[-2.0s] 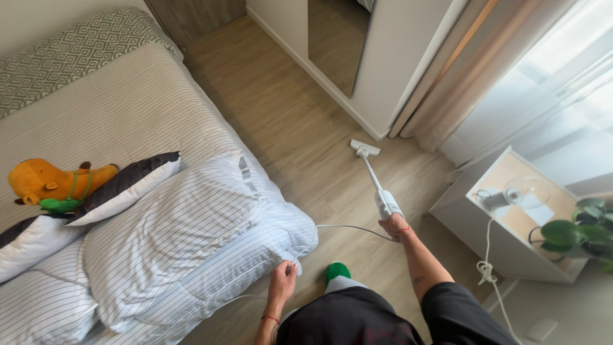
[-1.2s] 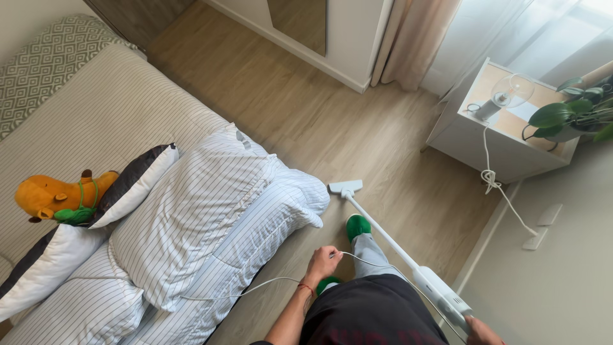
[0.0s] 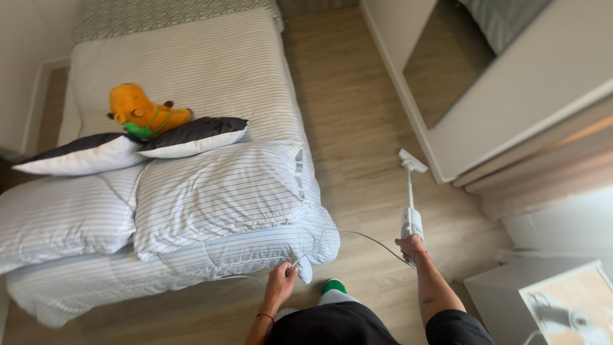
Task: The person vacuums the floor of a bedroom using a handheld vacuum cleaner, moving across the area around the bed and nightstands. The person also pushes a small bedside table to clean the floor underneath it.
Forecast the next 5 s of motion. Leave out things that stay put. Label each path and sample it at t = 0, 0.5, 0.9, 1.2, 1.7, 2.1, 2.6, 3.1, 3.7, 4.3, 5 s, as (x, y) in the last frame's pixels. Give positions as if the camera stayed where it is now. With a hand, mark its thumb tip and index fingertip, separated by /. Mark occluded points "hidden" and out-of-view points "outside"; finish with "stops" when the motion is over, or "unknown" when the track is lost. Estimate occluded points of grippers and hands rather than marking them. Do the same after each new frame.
white stick vacuum cleaner: (411, 214) (402, 263) (370, 340) outside outside outside outside outside (31, 248) (66, 184) (53, 188)
grey vacuum power cord: (345, 232) (345, 257) (319, 297) (296, 321) outside outside outside outside outside (31, 255) (84, 254)
left hand: (297, 267)/(292, 272) (303, 272)/(298, 276) (298, 292)/(293, 292) (282, 323)/(279, 320) outside outside outside outside outside outside (10, 233)/(7, 235)
right hand: (392, 238)/(402, 245) (401, 283)/(396, 295) outside outside outside outside outside outside (88, 301)/(112, 311) (109, 218)/(134, 219) (105, 241)/(118, 228)

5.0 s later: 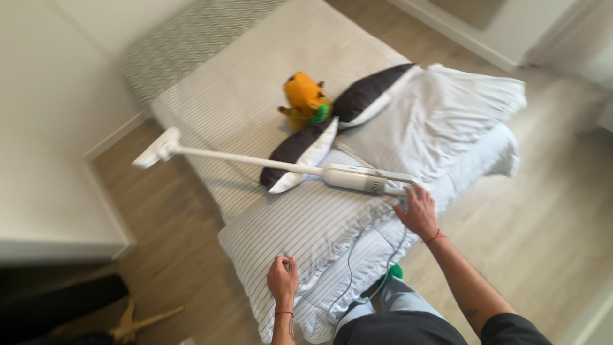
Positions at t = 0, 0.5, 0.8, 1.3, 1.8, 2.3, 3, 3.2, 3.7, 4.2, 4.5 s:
left hand: (294, 258)/(288, 264) (380, 242)/(375, 242) (452, 244)/(446, 246) (529, 230)/(521, 230) (565, 178)/(560, 171) (586, 122)/(580, 122) outside (607, 82)/(604, 83) (594, 73)/(590, 75) (590, 79)/(588, 79) outside
right hand: (394, 208)/(405, 188) (461, 262)/(473, 252) (519, 289)/(528, 284) (570, 294)/(574, 297) (584, 241)/(586, 245) (609, 182)/(610, 188) outside outside (609, 108)/outside (605, 111)/(606, 112) (606, 112)/(606, 113)

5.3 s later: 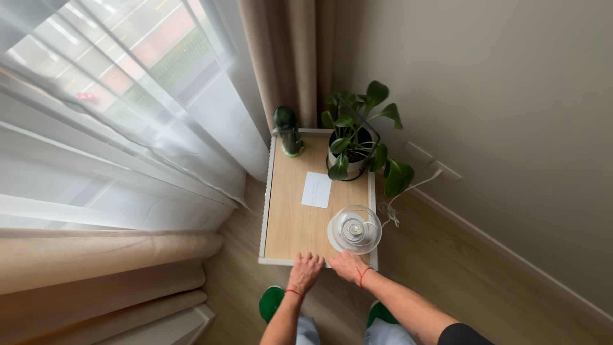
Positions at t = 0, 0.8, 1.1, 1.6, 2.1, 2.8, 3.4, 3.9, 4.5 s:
white nightstand with plant and lamp: (319, 199) (345, 231) (331, 225) (358, 245) (367, 234) (347, 221) (350, 227) (353, 217) (353, 208)
left hand: (318, 265)/(318, 262) (392, 278)/(392, 274) (314, 252)/(310, 253) (286, 215)/(286, 209) (302, 220)/(300, 205) (282, 209)/(279, 204) (285, 212)/(285, 207) (292, 219)/(291, 213) (331, 274)/(328, 272)
right hand: (338, 266)/(338, 264) (405, 263)/(407, 264) (388, 264)/(399, 254) (409, 300)/(408, 308) (428, 287)/(429, 292) (406, 269)/(407, 276) (409, 277)/(411, 286) (408, 275)/(417, 279) (426, 317)/(426, 320)

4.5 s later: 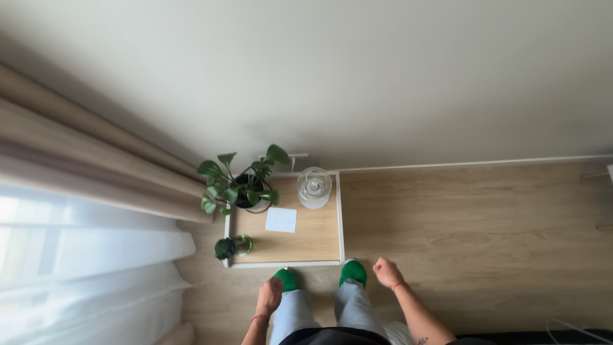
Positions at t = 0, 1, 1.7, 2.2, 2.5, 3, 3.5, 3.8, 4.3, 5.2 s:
left hand: (281, 279)/(281, 279) (420, 314)/(418, 314) outside outside outside outside outside outside outside outside
right hand: (369, 264)/(372, 266) outside outside outside outside outside outside outside outside outside

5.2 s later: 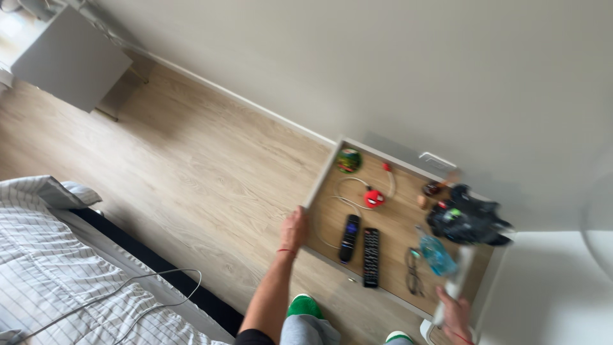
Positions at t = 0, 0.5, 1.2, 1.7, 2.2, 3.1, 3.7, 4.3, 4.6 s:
white nightstand with remotes and trinkets: (393, 230) (292, 185) (227, 121) (195, 89) (207, 92) hidden hidden hidden hidden
left hand: (306, 216)/(301, 213) (215, 203)/(210, 205) (220, 185)/(206, 179) (189, 153)/(179, 147) (213, 145)/(213, 141) (368, 184)/(372, 188) (352, 235)/(353, 238) (320, 277)/(322, 281) (311, 272)/(313, 274)
right hand: (438, 281)/(439, 280) (350, 219)/(353, 225) (267, 155)/(273, 159) (224, 120)/(235, 118) (234, 131)/(243, 138) (358, 245)/(358, 253) (262, 285)/(262, 285) (202, 327)/(211, 303) (185, 328)/(201, 304)

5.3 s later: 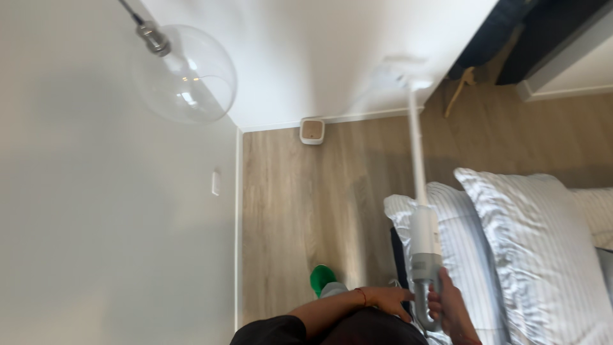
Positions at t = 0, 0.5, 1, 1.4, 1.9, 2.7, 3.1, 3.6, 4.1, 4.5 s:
white stick vacuum cleaner: (424, 218) (337, 198) (304, 195) (300, 195) (298, 195) (289, 186) (309, 186) (342, 186) (373, 175) (358, 164)
grey vacuum power cord: (400, 290) (287, 268) (266, 251) (259, 246) (256, 247) (258, 242) (273, 233) (293, 222) (308, 218) (298, 205)
small white bin with tan lid: (312, 131) (312, 131) (312, 131) (312, 131) (312, 131) (312, 131) (297, 134) (338, 131) (381, 135) (383, 135)
left hand: (411, 323)/(423, 302) (278, 272)/(272, 271) (260, 269)/(253, 277) (255, 264)/(249, 272) (252, 264)/(246, 271) (252, 273)/(246, 285) (266, 253)/(260, 263) (283, 233)/(278, 236) (286, 227)/(279, 230) (278, 225)/(271, 233)
right hand: (447, 270)/(433, 288) (362, 225)/(360, 244) (322, 212)/(322, 228) (316, 212)/(315, 227) (312, 212)/(314, 228) (302, 200)/(305, 214) (326, 201)/(328, 215) (358, 204)/(357, 220) (380, 190)/(377, 205) (361, 176)/(360, 186)

